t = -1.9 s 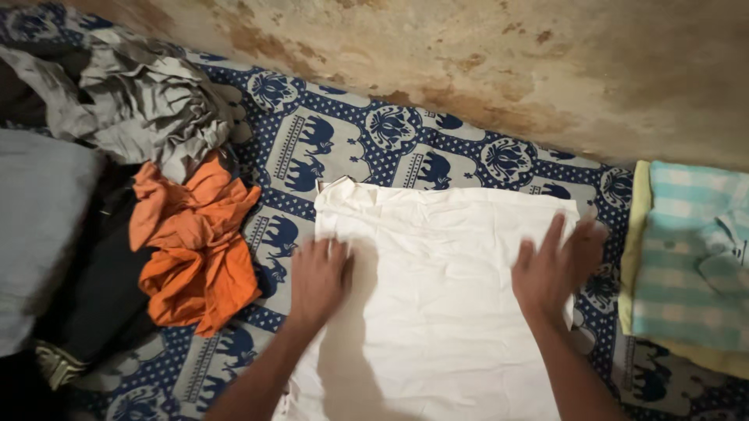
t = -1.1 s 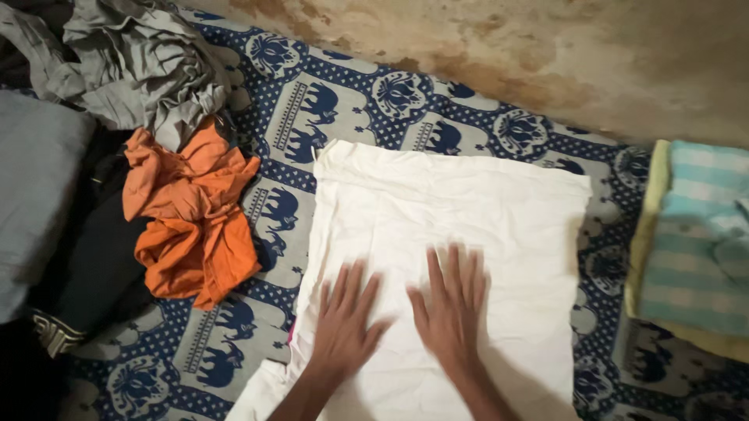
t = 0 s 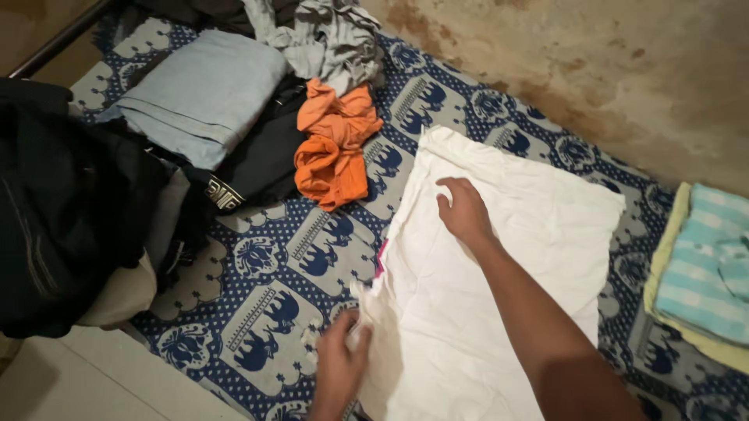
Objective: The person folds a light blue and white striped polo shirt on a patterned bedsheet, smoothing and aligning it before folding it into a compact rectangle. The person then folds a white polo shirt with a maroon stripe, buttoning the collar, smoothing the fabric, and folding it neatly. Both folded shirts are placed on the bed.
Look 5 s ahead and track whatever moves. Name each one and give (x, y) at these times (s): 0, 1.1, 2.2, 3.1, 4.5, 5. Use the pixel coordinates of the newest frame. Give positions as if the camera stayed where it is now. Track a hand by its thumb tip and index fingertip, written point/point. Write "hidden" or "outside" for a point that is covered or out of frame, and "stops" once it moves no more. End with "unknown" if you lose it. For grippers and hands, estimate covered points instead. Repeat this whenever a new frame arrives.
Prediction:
white polo shirt with maroon stripe: (482, 298) (529, 301) (514, 301) (511, 303) (487, 334) (479, 324)
left hand: (367, 333)/(360, 318) (466, 398)/(465, 392) (428, 365)/(424, 374) (433, 387)/(414, 361) (661, 270)/(647, 233) (579, 200)/(566, 190)
right hand: (440, 199)/(439, 184) (504, 166)/(516, 148) (471, 329)/(472, 327) (442, 365)/(451, 340) (607, 308)/(637, 281) outside/(605, 402)

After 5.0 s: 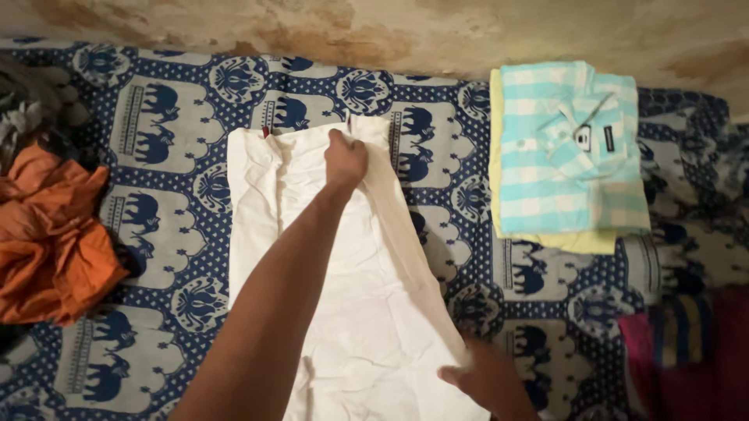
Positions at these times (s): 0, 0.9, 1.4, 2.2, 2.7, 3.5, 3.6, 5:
white polo shirt with maroon stripe: (351, 304) (295, 307) (292, 314) (297, 327) (316, 333) (299, 329) (302, 338) (268, 292)
left hand: (354, 141)/(340, 135) (294, 161)/(280, 122) (295, 165)/(294, 123) (331, 390)/(348, 381) (388, 400)/(390, 380) (313, 379)/(315, 337) (292, 377)/(287, 339) (212, 203)/(212, 192)
right hand: (443, 373)/(459, 336) outside/(405, 404) outside outside outside (376, 414)/(386, 406) (376, 402)/(384, 396) (333, 190)/(330, 167)

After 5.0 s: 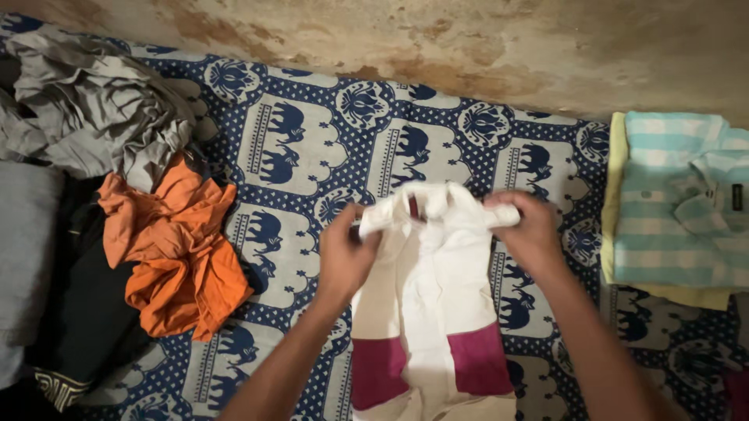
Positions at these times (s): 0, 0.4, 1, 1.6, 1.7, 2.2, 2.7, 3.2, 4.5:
white polo shirt with maroon stripe: (427, 327) (426, 366) (433, 387) (430, 381) (430, 381) (437, 383) (431, 381) outside outside
left hand: (374, 231)/(374, 219) (349, 393)/(355, 371) (378, 393)/(353, 378) (362, 300)/(354, 317) (358, 291)/(353, 300) (368, 327)/(338, 304) (365, 333)/(372, 275) (362, 409)/(376, 393) outside
right hand: (485, 224)/(487, 202) (483, 382)/(484, 358) (496, 359)/(500, 348) (493, 365)/(499, 339) (490, 360)/(497, 335) (501, 349)/(509, 311) (477, 314)/(463, 271) (526, 380)/(531, 385) outside

